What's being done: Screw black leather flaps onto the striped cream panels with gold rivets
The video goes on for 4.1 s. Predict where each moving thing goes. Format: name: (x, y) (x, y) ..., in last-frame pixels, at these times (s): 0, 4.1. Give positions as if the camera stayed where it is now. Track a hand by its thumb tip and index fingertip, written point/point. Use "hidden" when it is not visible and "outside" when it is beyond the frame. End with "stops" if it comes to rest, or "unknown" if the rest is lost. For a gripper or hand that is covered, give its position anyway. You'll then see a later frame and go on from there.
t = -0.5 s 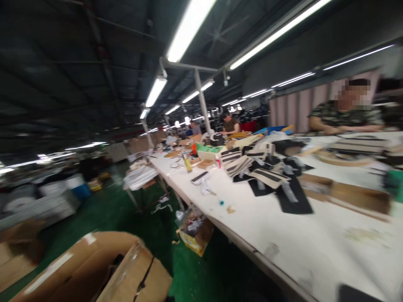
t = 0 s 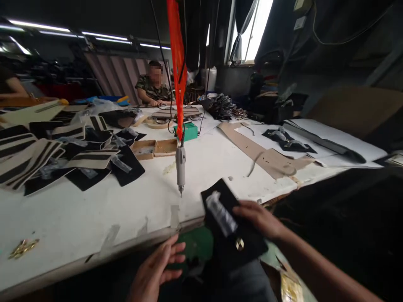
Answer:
left hand: (177, 243)/(183, 239) outside
right hand: (241, 203)/(240, 209) outside

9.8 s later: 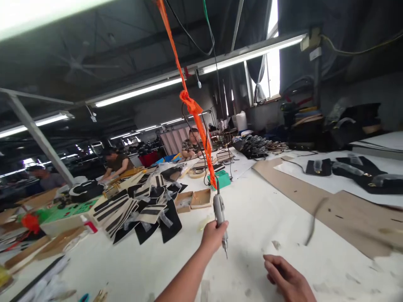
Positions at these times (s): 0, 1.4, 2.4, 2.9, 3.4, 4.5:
grey hanging electric screwdriver: (220, 220) (231, 216) stops
striped cream panel with black flap: (169, 222) (169, 222) (169, 222) (169, 222) (170, 224) outside
gold clasp fitting: hidden hidden hidden (210, 288) (212, 281) (203, 271)
left hand: (235, 216)/(231, 229) (187, 282)/(190, 280) (181, 283)/(184, 287) (169, 245)/(166, 239) (177, 216)/(176, 225) (185, 282)/(191, 280)
right hand: (271, 260)/(270, 261) (265, 265)/(274, 260) (231, 271)/(238, 263) (209, 288)/(216, 292) (213, 284)/(218, 286) (205, 273)/(209, 273)

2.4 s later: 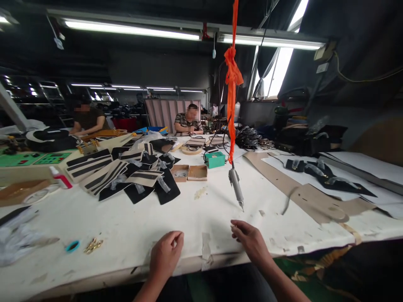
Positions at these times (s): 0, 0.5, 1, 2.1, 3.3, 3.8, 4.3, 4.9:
striped cream panel with black flap: (166, 187) (166, 187) (170, 188) (210, 247) (205, 233) (207, 250) (201, 284) (201, 269)
gold clasp fitting: hidden (211, 239) (214, 234) (214, 224) (208, 228) hidden hidden hidden
left hand: (185, 235)/(186, 239) (169, 206)/(163, 201) (176, 183)/(175, 190) (204, 229)/(204, 230) (210, 243)/(208, 229) (195, 255)/(200, 231) (199, 233)/(192, 221) (202, 229)/(199, 221)
right hand: (237, 225)/(236, 222) (214, 238)/(215, 242) (217, 235)/(217, 238) (220, 224)/(218, 226) (214, 229)/(213, 232) (205, 250)/(202, 238) (206, 234)/(201, 243) (207, 230)/(212, 237)

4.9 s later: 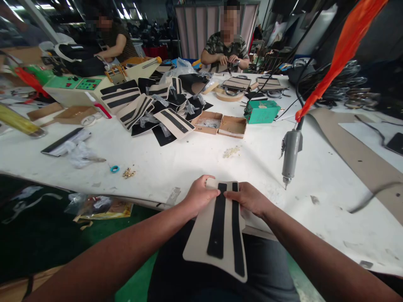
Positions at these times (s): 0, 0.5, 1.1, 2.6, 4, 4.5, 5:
striped cream panel with black flap: (218, 231) (223, 220) (219, 209) (222, 213) hidden hidden (221, 190)
left hand: (225, 190)/(222, 179) (223, 189)/(222, 175) (226, 196)/(227, 187) (226, 197)/(227, 188) unknown
right hand: (230, 193)/(234, 200) (231, 193)/(235, 198) (239, 172)/(241, 172) (246, 152)/(246, 155) (243, 151)/(240, 152) stops

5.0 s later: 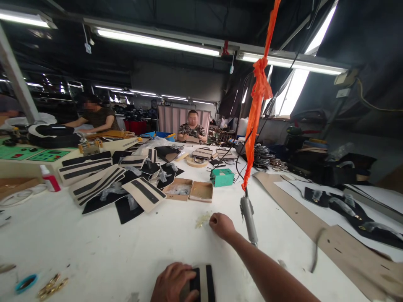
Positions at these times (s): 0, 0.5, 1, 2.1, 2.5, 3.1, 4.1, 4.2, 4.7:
striped cream panel with black flap: (199, 285) outside outside outside outside outside outside outside outside
left hand: (199, 291)/(198, 276) (202, 296)/(205, 280) (202, 294)/(204, 279) (202, 293)/(204, 279) (201, 293)/(204, 279) (202, 295)/(204, 278) (210, 296)/(207, 277) (209, 294)/(207, 276) (205, 286)/(205, 273)
right hand: (219, 222)/(216, 222) (221, 221)/(220, 223) (219, 224)/(218, 226) (218, 223)/(218, 224) (217, 230)/(219, 227) (219, 224)/(220, 226) (207, 286)/(212, 290) (207, 284)/(211, 288) (205, 282)/(207, 279)

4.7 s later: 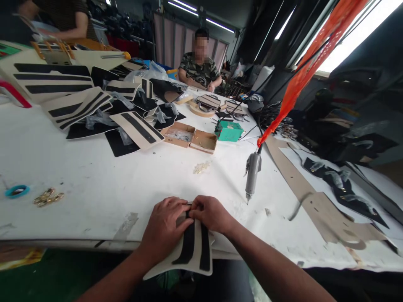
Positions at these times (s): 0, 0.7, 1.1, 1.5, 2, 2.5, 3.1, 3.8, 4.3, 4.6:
grey hanging electric screwdriver: (253, 174) (253, 174) (251, 176) (249, 179) (225, 185) (222, 185) (221, 190) (215, 191) (222, 192) (224, 193)
striped cream panel with black flap: (191, 246) (190, 239) (194, 240) (197, 246) (198, 254) (199, 255) (200, 256) (200, 255) stops
small gold rivet: (190, 206) (191, 221) stops
left hand: (196, 216)/(197, 207) (195, 217)/(197, 209) (198, 221)/(199, 211) (201, 222)/(200, 212) stops
right hand: (196, 214)/(198, 212) (204, 208)/(203, 205) unknown

